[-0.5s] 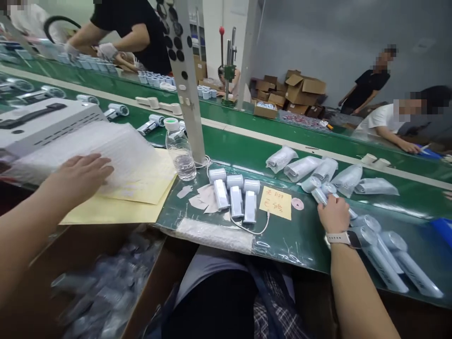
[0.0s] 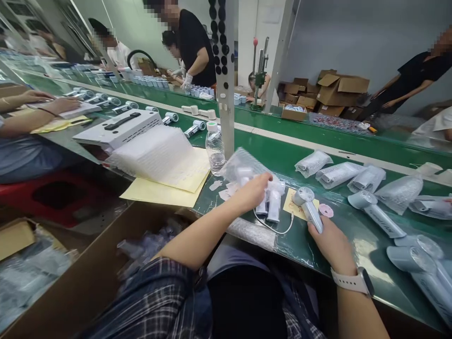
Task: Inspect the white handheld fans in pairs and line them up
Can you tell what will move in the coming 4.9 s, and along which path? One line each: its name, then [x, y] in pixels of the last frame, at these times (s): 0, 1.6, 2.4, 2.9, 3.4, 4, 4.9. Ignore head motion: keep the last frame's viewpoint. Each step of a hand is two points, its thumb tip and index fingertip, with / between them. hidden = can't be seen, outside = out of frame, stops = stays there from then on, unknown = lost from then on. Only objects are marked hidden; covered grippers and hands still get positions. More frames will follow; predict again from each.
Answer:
white handheld fan: [308, 206] [269, 232] [357, 175] stops
white handheld fan: [425, 281] [425, 281] [425, 281] [419, 278] [301, 201] [293, 207] [256, 222]
bubble wrap bag: [244, 169] [253, 236] [357, 175] stops
bubble wrap bag: hidden hidden hidden [243, 191] [238, 194] [249, 174] [230, 232]
left hand: [260, 190]/[271, 182] [270, 189]/[288, 165] unknown
right hand: [311, 222]/[314, 227] [266, 234]/[268, 233] [312, 182]/[310, 172] [397, 287]/[411, 305] [300, 222]/[304, 216] [294, 226]/[296, 216] [273, 233]/[278, 237]

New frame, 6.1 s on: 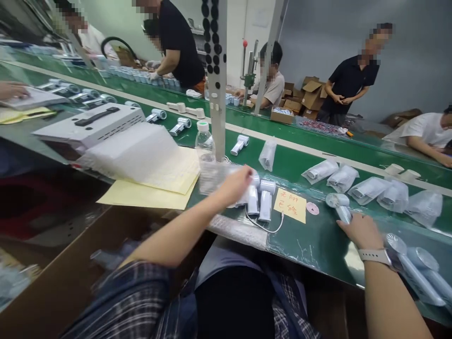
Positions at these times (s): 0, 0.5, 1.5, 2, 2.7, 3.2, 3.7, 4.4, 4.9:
white handheld fan: [341, 207] [280, 206] [345, 207] [301, 157] [311, 165] stops
white handheld fan: [408, 264] [408, 264] [408, 264] [408, 264] [388, 253] [294, 205] [276, 207] [308, 219] [349, 156]
bubble wrap bag: [220, 177] [233, 188] [344, 207] [302, 157] [311, 165] stops
bubble wrap bag: hidden hidden hidden [136, 152] [232, 186] [240, 191] [237, 188] [295, 222] [352, 153]
left hand: [247, 175]/[249, 176] [262, 196]/[267, 194] [212, 151]/[210, 143] [129, 151]/[119, 152] [260, 190]/[261, 178] [273, 203]/[271, 203] [266, 191]/[274, 183] [237, 169]/[238, 159] unknown
right hand: [341, 218]/[347, 218] [285, 217]/[284, 209] [309, 170]/[306, 178] [286, 176]/[287, 170] [369, 260]/[377, 267] [291, 225]/[293, 214] [277, 224]/[279, 215] [307, 193]/[301, 195] [325, 173]/[329, 173]

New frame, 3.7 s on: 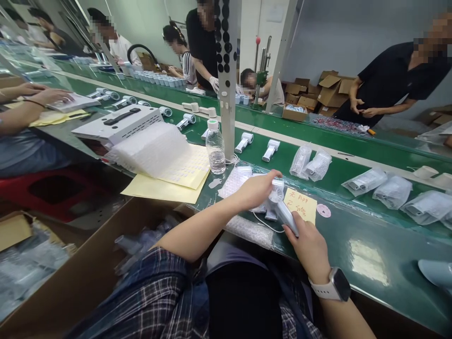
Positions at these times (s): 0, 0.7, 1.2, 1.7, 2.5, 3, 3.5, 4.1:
white handheld fan: [282, 205] [295, 222] [355, 163] [376, 173] stops
white handheld fan: [439, 277] [439, 277] [439, 277] outside [308, 205] [282, 200] [292, 198] [283, 205]
bubble wrap bag: [240, 184] [294, 222] [355, 163] [376, 173] stops
bubble wrap bag: hidden hidden hidden [171, 145] [241, 186] [240, 183] [252, 176] [253, 176]
left hand: [274, 189]/[283, 181] [244, 166]/[246, 155] unknown
right hand: [284, 223]/[286, 214] [316, 193]/[310, 194] [340, 173]/[345, 173] outside [306, 219]/[307, 215] [285, 216]/[289, 208] [287, 214]/[294, 205] [277, 218]/[280, 208]

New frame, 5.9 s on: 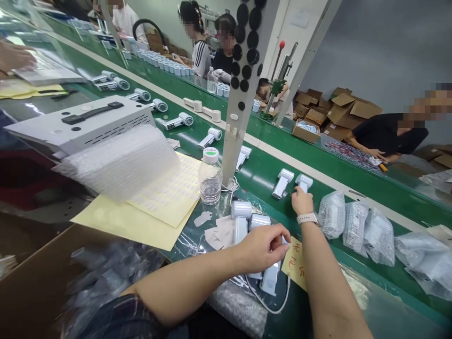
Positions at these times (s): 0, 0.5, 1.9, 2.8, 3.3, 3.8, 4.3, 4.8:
white handheld fan: [303, 186] [293, 241] [273, 225] [280, 231] [285, 226] [291, 242] [289, 237] [294, 243]
white handheld fan: [283, 182] [283, 182] [255, 223] [257, 232] [266, 229] [323, 281] [325, 277] [321, 275]
white charging cable: [275, 312] [275, 312] [248, 297] [253, 302] [279, 312] stops
left hand: [286, 250]/[286, 246] [286, 224]/[285, 217] [232, 215]/[260, 230] [235, 231]/[264, 243] [254, 225]/[273, 238] [296, 260]/[291, 249] [291, 243]/[283, 235] [292, 261]/[288, 243]
right hand: [288, 194]/[295, 192] [292, 208]/[291, 211] [261, 271]/[256, 287] [273, 269]/[267, 290] [299, 286]/[297, 279] [309, 298]/[305, 272] [313, 284]/[309, 266] [309, 284]/[305, 274]

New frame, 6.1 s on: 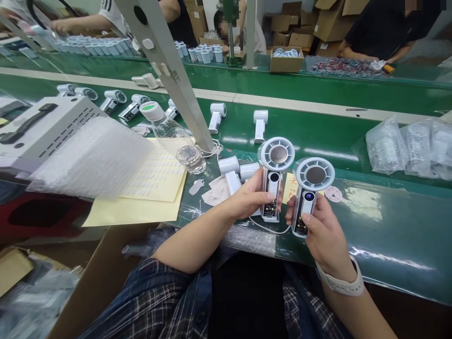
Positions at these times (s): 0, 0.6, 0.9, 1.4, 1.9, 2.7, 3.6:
white handheld fan: [273, 175] [270, 176] [275, 176] [277, 181] [280, 185] [278, 185] [290, 187]
white handheld fan: [309, 193] [311, 198] [311, 193] [313, 196] [309, 196] [315, 203] [327, 209]
left hand: [282, 197]/[277, 179] [283, 191]/[275, 176] [285, 191]/[277, 176] [285, 196]/[279, 182] [277, 185]/[273, 180] [276, 183]/[289, 185] [289, 214]/[287, 190]
right hand: [301, 208]/[301, 194] [307, 203]/[300, 197] [309, 199]/[301, 197] [311, 200]/[303, 194] [324, 192]/[298, 186] [331, 193]/[306, 203] [319, 213]/[323, 188]

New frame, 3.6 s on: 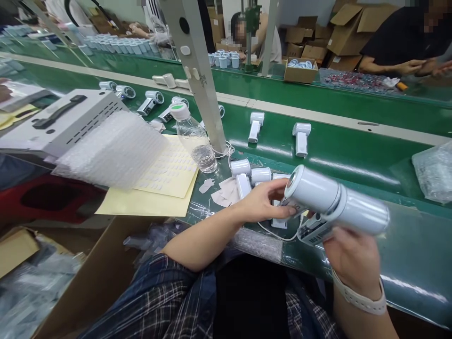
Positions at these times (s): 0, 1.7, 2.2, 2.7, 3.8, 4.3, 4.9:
white handheld fan: [304, 193] [364, 234] hidden hidden hidden hidden hidden
white handheld fan: [343, 218] hidden outside outside outside hidden hidden
white handheld fan: [302, 137] [302, 137] [302, 137] [318, 127] [308, 203] [290, 177] [273, 176]
white handheld fan: [256, 126] [256, 126] [256, 126] [256, 126] [282, 181] [265, 184] [250, 185]
white charging cable: [286, 239] [286, 239] [286, 239] [286, 239] [287, 238] [273, 241] [272, 246]
left hand: [303, 219]/[299, 196] [372, 292]/[343, 183] unknown

